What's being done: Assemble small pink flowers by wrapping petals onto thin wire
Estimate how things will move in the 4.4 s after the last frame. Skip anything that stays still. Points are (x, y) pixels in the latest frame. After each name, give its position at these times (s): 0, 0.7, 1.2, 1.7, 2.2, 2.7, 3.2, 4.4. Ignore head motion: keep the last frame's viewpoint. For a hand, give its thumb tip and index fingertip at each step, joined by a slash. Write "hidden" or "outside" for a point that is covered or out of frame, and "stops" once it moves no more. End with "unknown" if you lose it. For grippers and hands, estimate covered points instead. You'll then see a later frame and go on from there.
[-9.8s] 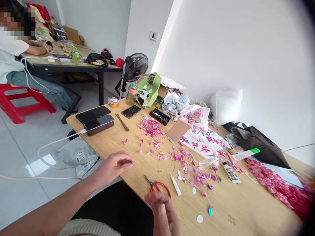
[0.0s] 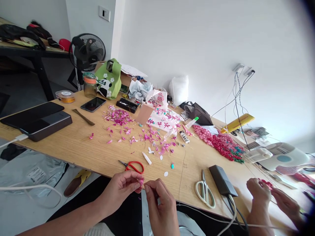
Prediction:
left hand: (142, 183)/(143, 179) (138, 178)/(140, 175) (141, 183)/(143, 180) (144, 187)/(145, 185) (142, 186)/(145, 184) (141, 179)/(140, 179) (144, 189)/(144, 189) (140, 178)/(139, 179)
right hand: (147, 187)/(141, 190) (141, 189)/(138, 191) (144, 186)/(140, 192) (144, 186)/(141, 194) (147, 186)/(144, 192) (141, 193)/(136, 194) (149, 182)/(145, 191) (140, 185)/(135, 193)

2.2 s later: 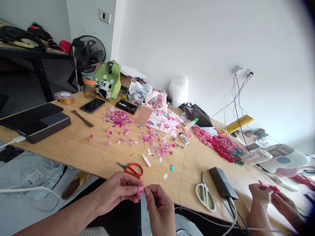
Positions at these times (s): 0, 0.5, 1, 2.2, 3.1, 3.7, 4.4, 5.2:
small pink flower on thin wire: (140, 191) (138, 182) (139, 192) (139, 182) (136, 178) (137, 185) (137, 189) (139, 185)
left hand: (141, 190)/(144, 187) (139, 182)/(139, 182) (142, 192)/(142, 192) (139, 181)/(138, 182) (138, 179)/(137, 181) (140, 185)/(139, 186) (140, 188)/(141, 192) (138, 185)/(141, 181)
right hand: (146, 189)/(142, 195) (140, 196)/(134, 197) (148, 185)/(144, 194) (138, 188)/(134, 196) (137, 191)/(133, 198) (146, 186)/(145, 171) (147, 181)/(145, 188) (148, 181)/(146, 186)

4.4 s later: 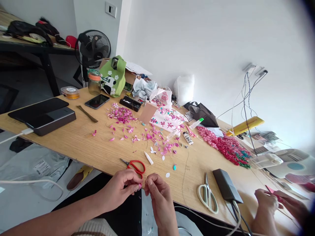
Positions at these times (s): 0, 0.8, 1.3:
left hand: (142, 186)/(143, 189) (141, 182)/(143, 178) (141, 182)/(143, 179)

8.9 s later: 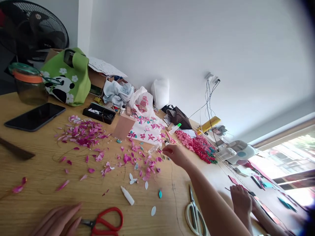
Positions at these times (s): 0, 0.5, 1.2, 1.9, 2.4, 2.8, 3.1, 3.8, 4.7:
small purple-pink flower on thin wire: (158, 170) (158, 171) (176, 193) (185, 210) (207, 149) (214, 132) (217, 113) (250, 78) (264, 47)
right hand: (164, 151)/(163, 153) (159, 170)/(160, 173) (177, 197)/(171, 191) (186, 211)/(179, 201) (206, 150)/(198, 144) (211, 130)/(203, 127) (213, 109)/(200, 110) (240, 71)/(231, 84) (243, 38)/(240, 61)

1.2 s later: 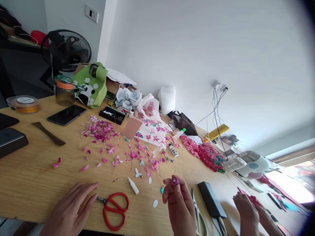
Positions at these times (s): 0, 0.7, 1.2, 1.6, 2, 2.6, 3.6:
small purple-pink flower on thin wire: (175, 180) (180, 188) (195, 138) (196, 124) (196, 111) (219, 91) (222, 74)
left hand: (96, 199)/(98, 186) (118, 195)/(123, 186) (133, 183)/(138, 177) (136, 184)/(139, 178) (144, 178)/(147, 164) (148, 163)/(147, 155) (161, 167)/(159, 163)
right hand: (176, 185)/(171, 180) (181, 192)/(176, 185) (195, 140)/(192, 137) (197, 124)/(193, 123) (197, 110)/(191, 111) (217, 86)/(214, 94) (215, 67)/(216, 79)

